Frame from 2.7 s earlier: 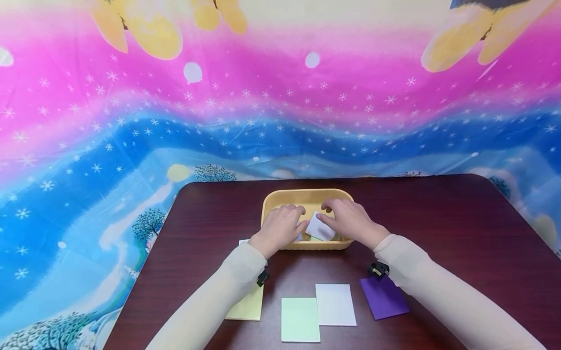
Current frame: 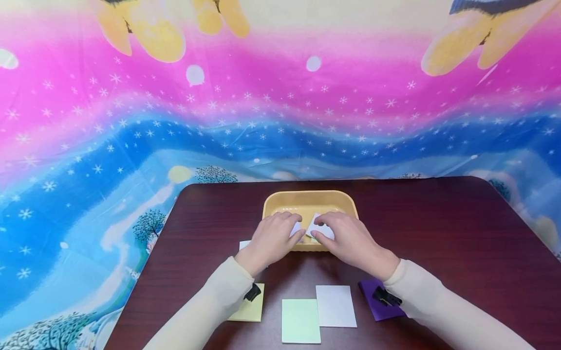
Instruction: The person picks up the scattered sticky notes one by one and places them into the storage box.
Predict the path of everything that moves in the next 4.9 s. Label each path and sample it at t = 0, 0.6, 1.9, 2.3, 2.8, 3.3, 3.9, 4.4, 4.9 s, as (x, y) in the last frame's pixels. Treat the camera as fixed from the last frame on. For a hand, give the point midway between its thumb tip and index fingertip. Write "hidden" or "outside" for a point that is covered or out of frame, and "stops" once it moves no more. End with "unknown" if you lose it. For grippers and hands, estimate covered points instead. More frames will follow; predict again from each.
left hand: (305, 227) (304, 232) (289, 232) (284, 232) (276, 232) (269, 233) (262, 235) (259, 238) (257, 244)
right hand: (316, 230) (315, 239) (304, 252) (300, 257) (295, 259) (293, 263) (289, 267) (285, 269) (283, 269)

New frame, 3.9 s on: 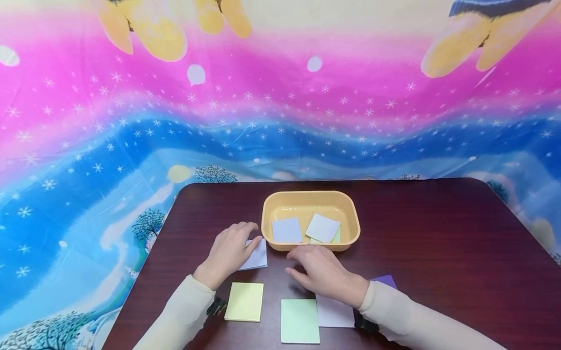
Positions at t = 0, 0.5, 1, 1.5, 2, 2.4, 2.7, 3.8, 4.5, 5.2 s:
pale blue-white sticky note pad: (252, 255) (252, 255) (252, 255) (252, 255) (252, 255) (251, 254) (250, 253) (247, 247) (245, 240) (245, 236)
left hand: (262, 235) (258, 237) (257, 244) (257, 250) (257, 250) (255, 251) (252, 247) (247, 241) (246, 236) (246, 231)
right hand: (289, 266) (285, 269) (282, 269) (281, 268) (280, 269) (279, 269) (279, 268) (275, 266) (273, 265) (271, 262)

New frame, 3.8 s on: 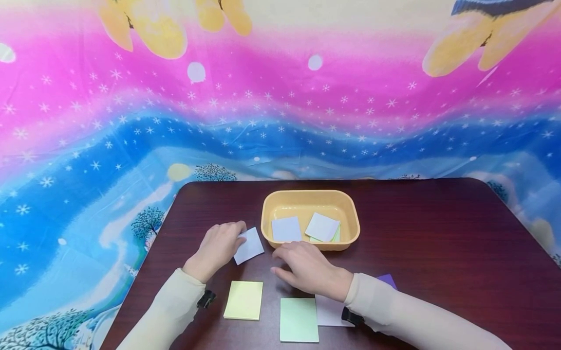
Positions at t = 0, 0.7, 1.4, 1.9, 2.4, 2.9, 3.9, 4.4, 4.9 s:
pale blue-white sticky note pad: (246, 246) (245, 239) (245, 235) (246, 232) (244, 230) (243, 226) (250, 220) (254, 218) (260, 216)
left hand: (247, 240) (246, 235) (246, 230) (247, 228) (245, 225) (243, 221) (250, 215) (254, 213) (260, 210)
right hand: (275, 265) (273, 264) (271, 261) (272, 255) (270, 250) (268, 247) (272, 241) (274, 239) (278, 237)

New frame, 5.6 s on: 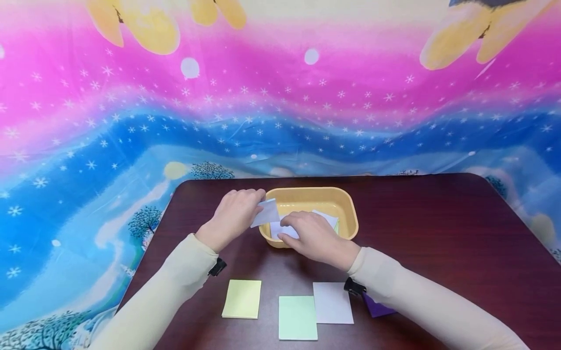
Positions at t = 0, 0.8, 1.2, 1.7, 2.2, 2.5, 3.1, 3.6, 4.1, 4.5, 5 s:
pale blue-white sticky note pad: (264, 213) (272, 210) (277, 209) (283, 216) (284, 222) (284, 224) (283, 222) stops
left hand: (266, 207) (274, 203) (279, 203) (287, 210) (289, 214) (288, 217) (289, 213) (290, 212) stops
right hand: (283, 232) (290, 227) (294, 226) (296, 226) (297, 227) (296, 228) (295, 227) stops

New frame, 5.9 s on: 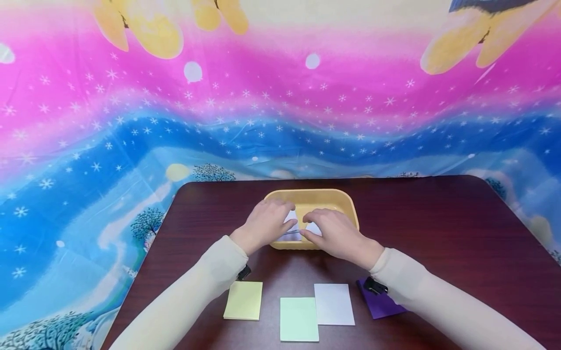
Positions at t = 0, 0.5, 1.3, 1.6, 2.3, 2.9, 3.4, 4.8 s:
left hand: (297, 216) (302, 220) (308, 225) (313, 228) (322, 235) (331, 240) (339, 246) (351, 274)
right hand: (305, 228) (311, 230) (324, 234) (330, 234) (344, 232) (361, 236) (369, 247) (374, 281)

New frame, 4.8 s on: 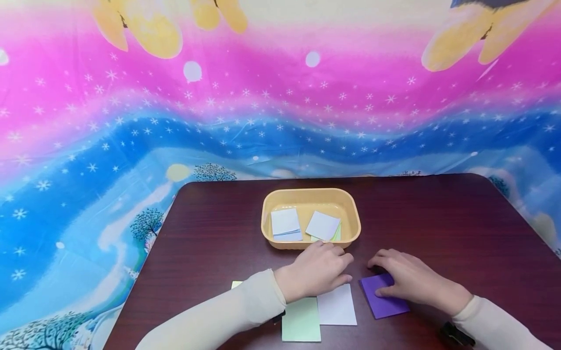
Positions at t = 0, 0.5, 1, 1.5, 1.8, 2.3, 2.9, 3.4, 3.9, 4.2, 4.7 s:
purple sticky note pad: (385, 296) (385, 296) (386, 295) (385, 296) (384, 294) (384, 293) (384, 292) (384, 288) (384, 282) (385, 278) (386, 271)
left hand: (352, 274) (352, 278) (351, 278) (351, 280) (350, 280) (349, 280) (350, 278) (353, 269) (355, 268) (357, 266) (359, 261)
right hand: (376, 281) (378, 286) (379, 288) (382, 290) (381, 287) (380, 284) (380, 277) (382, 274) (384, 269) (386, 266) (387, 260)

